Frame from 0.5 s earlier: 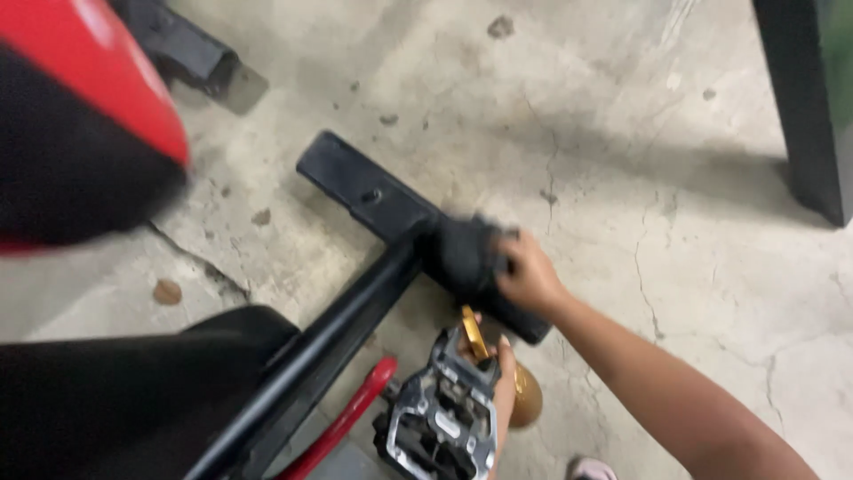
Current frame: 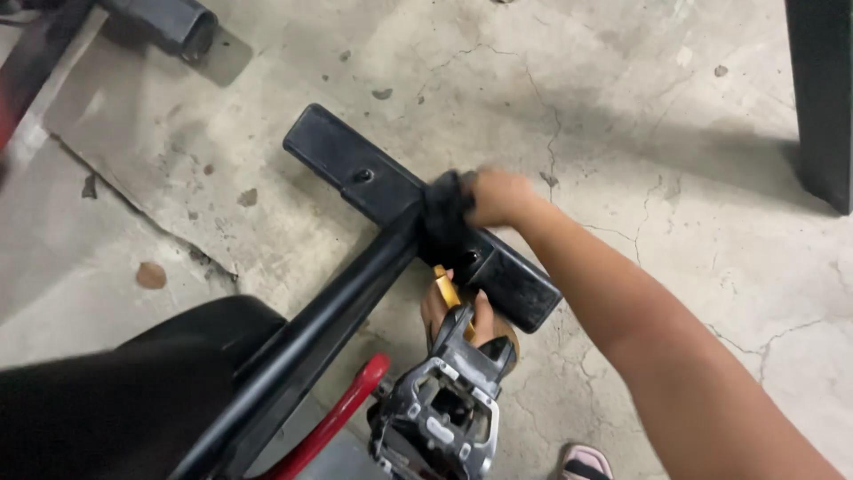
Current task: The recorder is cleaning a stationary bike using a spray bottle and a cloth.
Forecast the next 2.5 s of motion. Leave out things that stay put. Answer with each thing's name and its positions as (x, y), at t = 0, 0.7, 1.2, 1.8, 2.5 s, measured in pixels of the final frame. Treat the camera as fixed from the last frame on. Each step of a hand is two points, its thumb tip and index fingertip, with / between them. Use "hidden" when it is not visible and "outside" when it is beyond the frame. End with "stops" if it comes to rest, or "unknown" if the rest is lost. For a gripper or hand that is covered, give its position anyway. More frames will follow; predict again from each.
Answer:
black cleaning cloth: (448, 211) (409, 207) (545, 280) (641, 394) hidden
amber spray bottle with gold trigger: (469, 317) (480, 339) (554, 405) outside hidden
left hand: (480, 296)/(448, 277) (491, 314)/(451, 289) (567, 392)/(537, 350) outside unknown
right hand: (472, 220)/(470, 205) (474, 242)/(442, 222) (583, 339)/(556, 313) (717, 368)/(664, 350) unknown

